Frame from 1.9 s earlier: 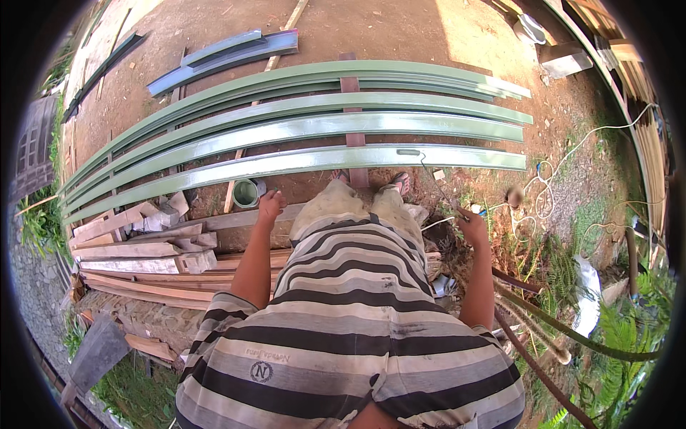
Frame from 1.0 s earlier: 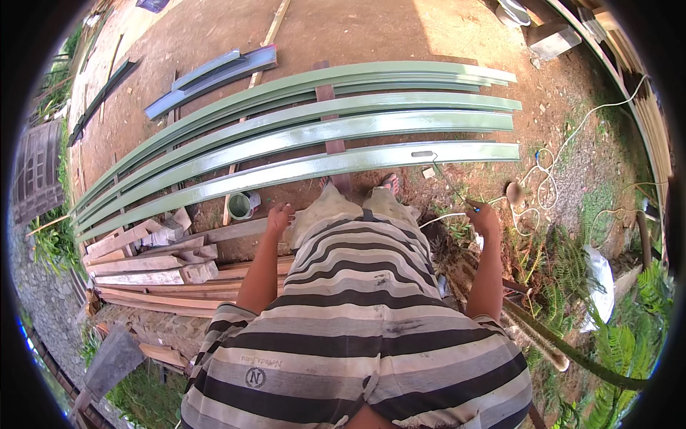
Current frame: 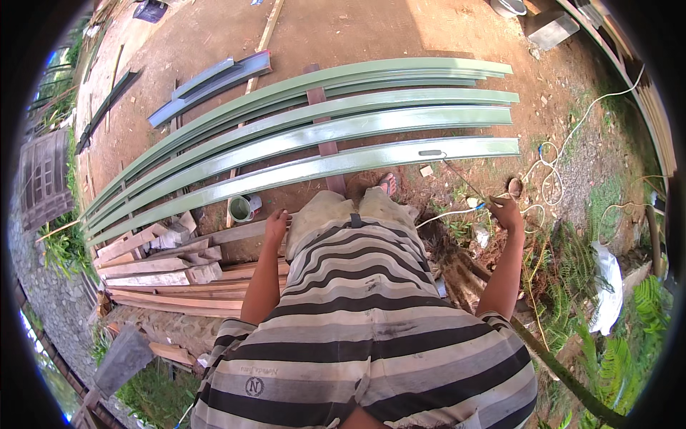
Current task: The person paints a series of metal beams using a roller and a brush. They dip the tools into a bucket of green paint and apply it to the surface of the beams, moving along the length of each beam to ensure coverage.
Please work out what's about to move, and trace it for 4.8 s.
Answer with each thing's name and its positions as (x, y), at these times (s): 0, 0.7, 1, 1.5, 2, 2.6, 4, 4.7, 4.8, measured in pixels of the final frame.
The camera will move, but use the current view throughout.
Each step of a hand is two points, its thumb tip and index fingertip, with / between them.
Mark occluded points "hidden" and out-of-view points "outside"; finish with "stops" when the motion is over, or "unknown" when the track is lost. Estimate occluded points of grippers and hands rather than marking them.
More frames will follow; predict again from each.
long-handled paint roller: (466, 182) (461, 166) (456, 170) (474, 168) (472, 167) (467, 167) (500, 179) (492, 183) (489, 181)
left hand: (286, 210)/(289, 211) (282, 210)/(284, 211) (302, 223)/(305, 223) (335, 215)/(338, 217) (329, 205)/(331, 207) (331, 210)/(333, 212) (337, 205)/(339, 206) (343, 204)/(342, 205) (343, 205)/(344, 206)
right hand: (489, 204)/(492, 196) (485, 191)/(484, 176) (476, 207)/(473, 193) (494, 203)/(491, 190) (492, 203)/(489, 191) (484, 204)/(481, 191) (504, 215)/(504, 209) stops

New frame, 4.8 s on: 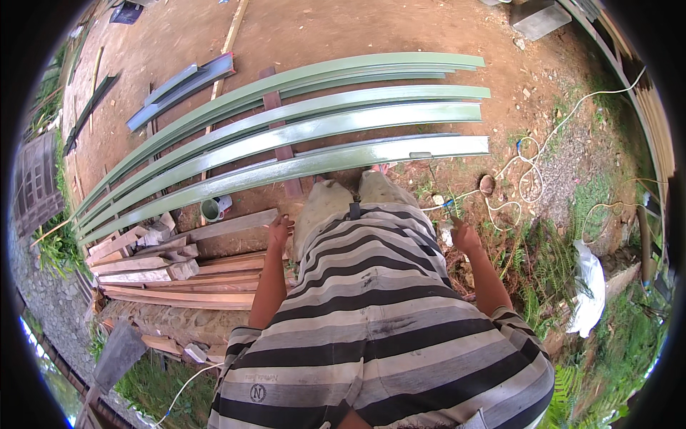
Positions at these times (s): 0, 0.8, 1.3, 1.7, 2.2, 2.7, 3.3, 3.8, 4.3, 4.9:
long-handled paint roller: (439, 189) (421, 185) (399, 176) (397, 180) (437, 183) (456, 174) (475, 174) (492, 178) (502, 177) (513, 168)
left hand: (286, 216)/(289, 215) (278, 206)/(282, 206) (267, 206)/(271, 206) (267, 198)/(271, 200) (268, 199)/(272, 199) (288, 213)/(291, 213) (346, 183)/(344, 183) (341, 189)/(339, 189) (344, 186)/(341, 186) (342, 194)/(339, 194)
right hand: (455, 230)/(454, 216) (440, 219)/(439, 205) (416, 217)/(416, 203) (414, 219)/(411, 207) (448, 217)/(452, 204) (470, 208)/(470, 196) (488, 210)/(484, 200) (504, 210)/(502, 200) (516, 206)/(512, 196) (528, 200)/(524, 188)

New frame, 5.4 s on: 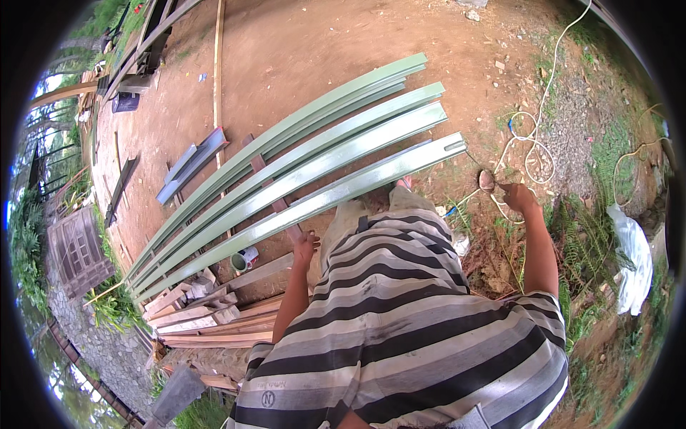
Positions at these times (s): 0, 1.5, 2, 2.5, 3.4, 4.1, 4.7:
long-handled paint roller: (481, 167) (415, 200) (419, 198) (475, 176) (453, 165) (327, 209) (278, 239)
left hand: (312, 233)/(314, 231) (299, 233)/(301, 232) (305, 243)/(307, 241) (311, 237)/(311, 234) (312, 242)/(315, 240) (289, 275)/(293, 273) (289, 302)/(294, 301)
right hand: (507, 196)/(503, 185) (441, 233)/(434, 222) (441, 232)/(439, 218) (514, 202)/(507, 188) (498, 163)/(490, 161) (358, 197)/(359, 198) (295, 227)/(295, 227)

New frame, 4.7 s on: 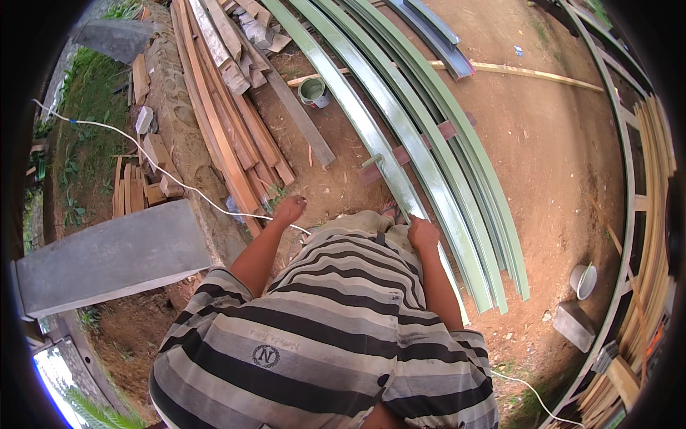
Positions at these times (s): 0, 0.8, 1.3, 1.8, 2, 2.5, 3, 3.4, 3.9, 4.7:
long-handled paint roller: (394, 193) (385, 178) (354, 135) (335, 111) (315, 99) (304, 93) (396, 70) (399, 82) (382, 161) (326, 274)
small bucket of green paint: (314, 91) (314, 91) (314, 91) (314, 91) (314, 91) (314, 91) (314, 91) (313, 93) (301, 101) (261, 138)
left hand: (306, 202)/(305, 203) (293, 210)/(295, 210) (284, 227)/(288, 228) (292, 257)/(294, 259) (251, 216)/(255, 216) (270, 126)/(274, 129) (302, 108)/(308, 110) (306, 98)/(307, 101) (294, 101)/(292, 103) (251, 142)/(253, 138)
right hand: (415, 224)/(411, 217) (403, 214)/(404, 202) (374, 159)/(377, 149) (354, 134)/(355, 123) (333, 129)/(339, 118) (315, 119)/(321, 112) (368, 115)/(375, 113) (365, 125)/(370, 126) (325, 206)/(333, 210) (293, 272)/(300, 281)

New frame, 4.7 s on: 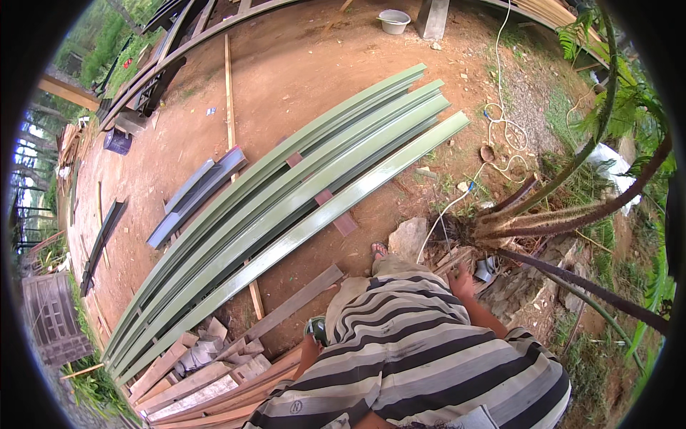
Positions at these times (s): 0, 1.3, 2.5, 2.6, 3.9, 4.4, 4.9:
long-handled paint roller: (446, 238) (337, 123) (301, 126) (302, 126) (202, 231) (252, 174) (296, 135)
small bucket of green paint: (317, 330) (318, 237) (374, 268) (373, 269) (393, 260) (362, 258) (351, 252)
left hand: (321, 338)/(317, 337) (311, 243)/(319, 248) (378, 290)/(382, 287) (379, 290)/(383, 287) (410, 270)/(413, 267) (381, 273)/(383, 270) (364, 277)/(367, 274)
right hand: (450, 271)/(458, 264) (377, 121)/(366, 117) (324, 100)/(318, 104) (325, 100)/(319, 105) (213, 212)/(210, 212) (274, 145)/(270, 148) (326, 109)/(320, 113)

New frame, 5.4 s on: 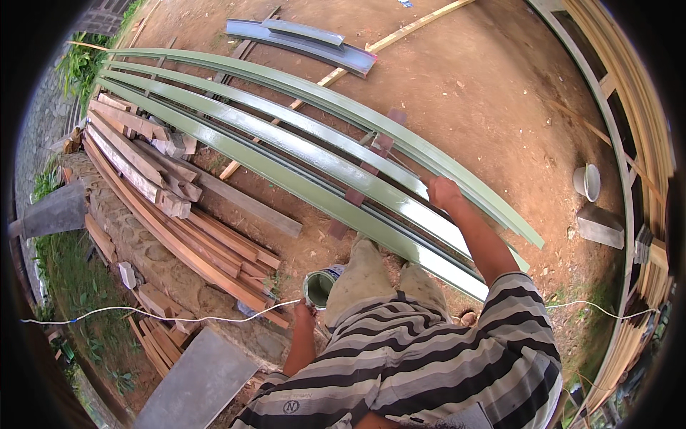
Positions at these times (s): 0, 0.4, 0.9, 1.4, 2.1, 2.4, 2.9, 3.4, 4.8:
long-handled paint roller: (399, 161) (392, 164) (390, 165) (389, 163) (385, 164) (385, 163) (374, 170) (369, 164) (422, 189)
small bucket of green paint: (322, 286) (312, 279) (307, 266) (317, 274) stops
left hand: (303, 299)/(305, 296) (295, 295)/(299, 292) (287, 283)/(293, 282) (298, 287)/(303, 288) (294, 289)/(300, 289) (294, 288)/(299, 288) (295, 290)/(300, 290) (295, 291)/(299, 289) (282, 291)/(289, 293)
right hand: (433, 189)/(426, 183) (425, 186)/(414, 178) (422, 197)/(412, 186) (418, 195)/(411, 186) (411, 196)/(405, 188) (413, 192)/(406, 183) (386, 199)/(388, 189) (383, 193)/(385, 182) (444, 236)/(449, 235)

